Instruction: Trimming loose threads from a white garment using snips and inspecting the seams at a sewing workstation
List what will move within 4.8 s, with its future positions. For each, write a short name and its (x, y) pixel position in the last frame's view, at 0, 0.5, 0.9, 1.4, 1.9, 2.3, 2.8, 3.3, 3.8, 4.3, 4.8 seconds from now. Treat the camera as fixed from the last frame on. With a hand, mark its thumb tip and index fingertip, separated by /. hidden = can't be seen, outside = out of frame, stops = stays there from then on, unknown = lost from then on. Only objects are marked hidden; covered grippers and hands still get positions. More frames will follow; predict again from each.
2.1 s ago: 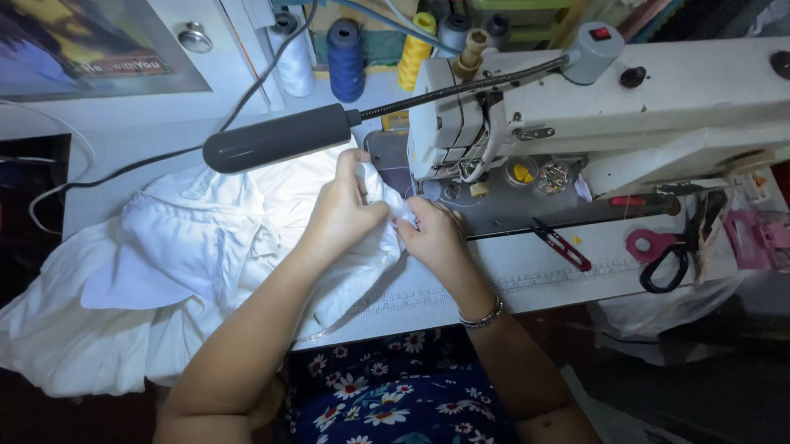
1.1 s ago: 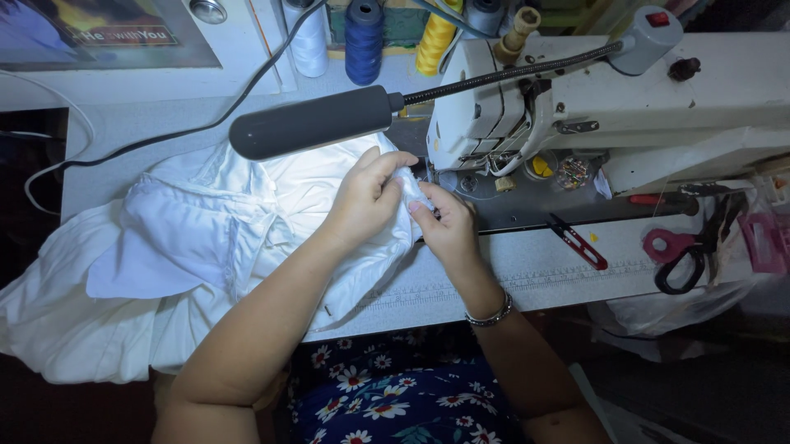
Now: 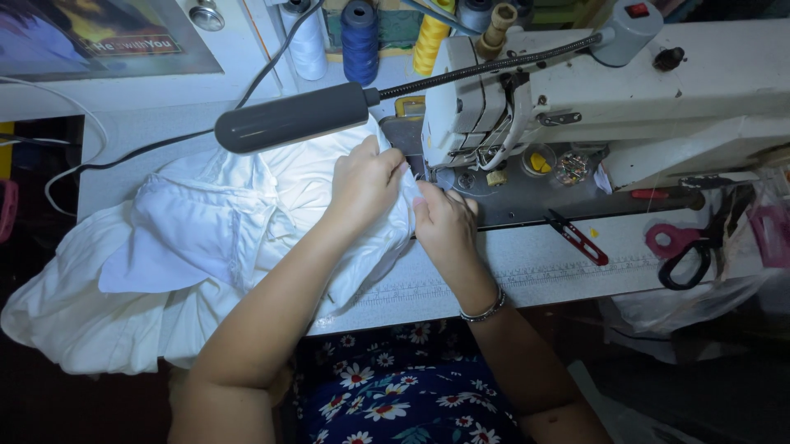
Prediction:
left hand: (400, 164)/(400, 168) (405, 183)/(408, 168) (406, 168)/(402, 165) (409, 186)/(412, 159) (409, 198)/(413, 190) (406, 193)/(407, 191) (407, 208)/(412, 210) (407, 205)/(410, 206) (408, 206)/(412, 206) (408, 207)/(410, 208) (413, 212)/(417, 212)
right hand: (416, 200)/(420, 184) (412, 206)/(423, 187) (409, 204)/(422, 188) (422, 204)/(421, 201) (412, 213)/(420, 197) (437, 183)/(442, 172) (473, 178)/(481, 174) (493, 190)/(487, 179) (443, 183)/(442, 182) (442, 184)/(443, 178) (445, 198)/(438, 191)

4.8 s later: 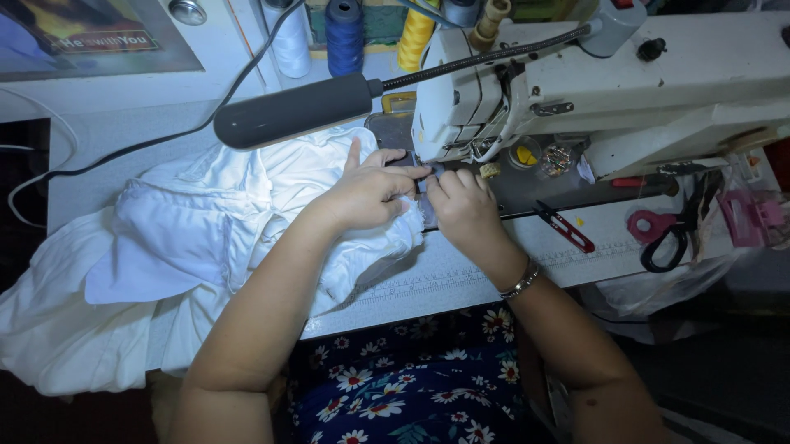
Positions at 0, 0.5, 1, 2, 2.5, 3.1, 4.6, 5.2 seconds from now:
left hand: (407, 207)/(410, 207) (406, 203)/(407, 203) (394, 190)/(394, 183) (371, 187)/(382, 138) (377, 183)/(389, 161) (384, 170)/(391, 153) (381, 154)/(376, 160) (371, 189)/(387, 192)
right hand: (438, 191)/(430, 185) (457, 159)/(452, 159) (402, 200)/(405, 199) (404, 208)/(408, 191) (406, 208)/(405, 188) (406, 204)/(405, 187) (402, 192)/(406, 172) (404, 206)/(400, 191)

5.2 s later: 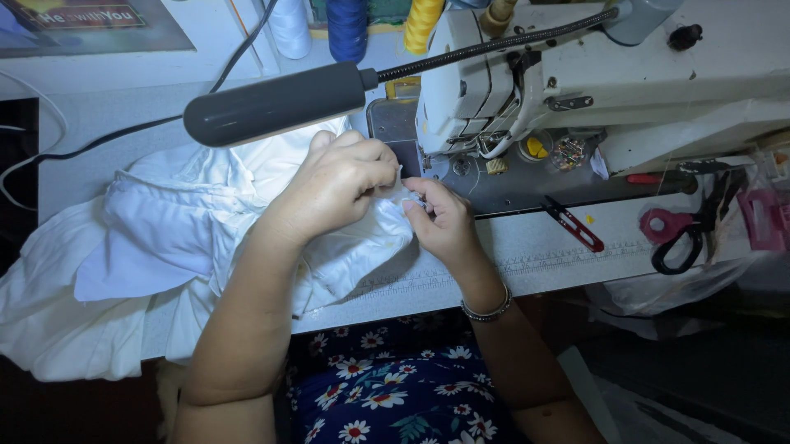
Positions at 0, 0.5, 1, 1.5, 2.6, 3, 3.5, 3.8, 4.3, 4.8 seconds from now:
white garment: (215, 243) (214, 243) (213, 243) (214, 244) (216, 243) (214, 244) (224, 240) (232, 240) (238, 240) (239, 236)
left hand: (373, 186)/(390, 190) (378, 207)/(385, 196) (379, 215)/(385, 202) (389, 205)/(387, 202) (382, 196)/(391, 183) (378, 190)/(397, 175) (401, 163)/(411, 153) (400, 178)/(396, 169) (409, 216)/(420, 196) (408, 217)/(415, 201)
right hand: (407, 202)/(404, 187) (402, 213)/(409, 197) (408, 216)/(403, 195) (416, 202)/(402, 196) (404, 209)/(407, 200) (409, 199)/(415, 198) (419, 197)/(431, 197) (426, 195)/(437, 192) (430, 196)/(440, 187) (448, 217)/(427, 200)

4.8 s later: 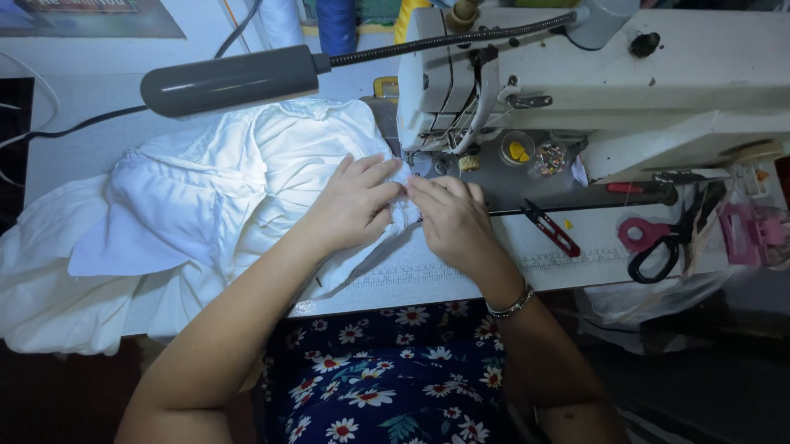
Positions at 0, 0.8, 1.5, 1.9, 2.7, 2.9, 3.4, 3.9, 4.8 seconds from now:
white garment: (220, 220) (221, 223) (220, 219) (224, 209) stops
left hand: (389, 211)/(396, 196) (394, 218)/(402, 194) (394, 208)/(402, 187) (393, 194)/(399, 173) (389, 192)/(401, 172) (388, 196)/(402, 176) (388, 192)/(395, 172) (386, 188)/(399, 170) (394, 162)/(381, 166)
right hand: (427, 212)/(407, 195) (431, 209)/(412, 196) (424, 206)/(408, 189) (423, 196)/(410, 177) (430, 193)/(414, 170) (430, 190)/(414, 168) (431, 192)/(416, 172) (427, 188)/(412, 176) (412, 189)/(399, 189)

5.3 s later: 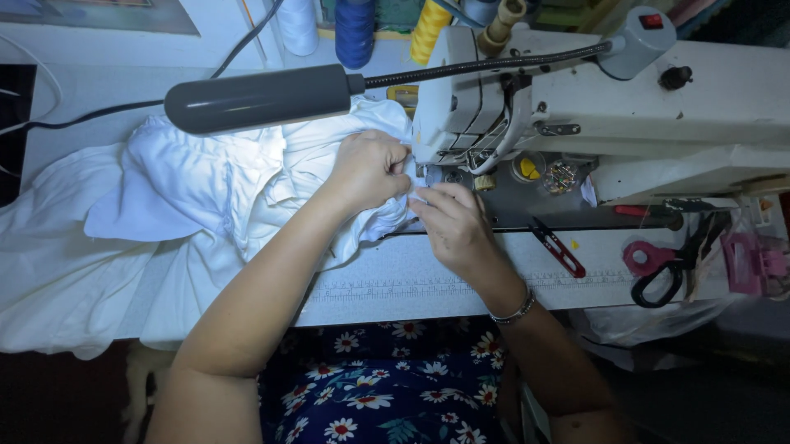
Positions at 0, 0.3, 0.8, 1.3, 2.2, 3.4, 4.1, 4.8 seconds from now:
white garment: (232, 212) (232, 213) (231, 214) (228, 214) (235, 211) (181, 223) (173, 223) (172, 220)
left hand: (409, 182)/(393, 179) (406, 183)/(401, 174) (404, 181)/(402, 181) (405, 190)/(406, 181) (415, 185)/(401, 155) (335, 189)/(336, 166) (337, 194)/(336, 157) (348, 185)/(338, 151)
right hand: (422, 212)/(411, 204) (426, 214)/(414, 199) (443, 189)/(437, 182) (429, 153)/(428, 146) (428, 176)/(436, 161) (389, 212)/(384, 205) (369, 184)/(378, 175) (370, 189)/(380, 176)

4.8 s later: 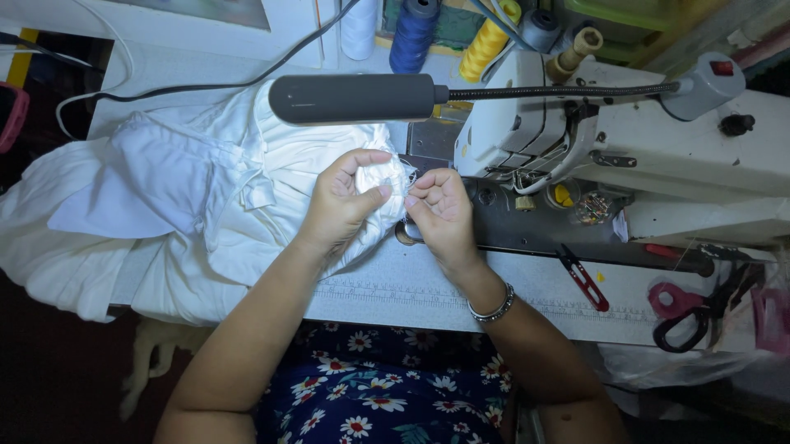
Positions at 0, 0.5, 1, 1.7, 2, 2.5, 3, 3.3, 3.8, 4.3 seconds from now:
white garment: (222, 201) (222, 202) (221, 206) (235, 212) (235, 212) (233, 213) (231, 212) (228, 212) (232, 214) (233, 218)
left hand: (390, 189)/(385, 155) (388, 185)/(386, 152) (380, 189)/(408, 168) (397, 200)/(418, 177) (428, 233)/(433, 216) (413, 256)/(403, 233) (412, 255)/(396, 244) (408, 249)/(401, 236) (399, 254)/(402, 237) (411, 254)/(407, 234)
right hand: (408, 195)/(420, 184) (399, 202)/(405, 207) (409, 210)/(397, 199) (421, 244)/(411, 227) (429, 252)/(424, 253) (431, 251)/(411, 229) (428, 198)/(429, 191) (433, 189)/(435, 188) (439, 194)/(436, 191) (452, 231)/(432, 214)

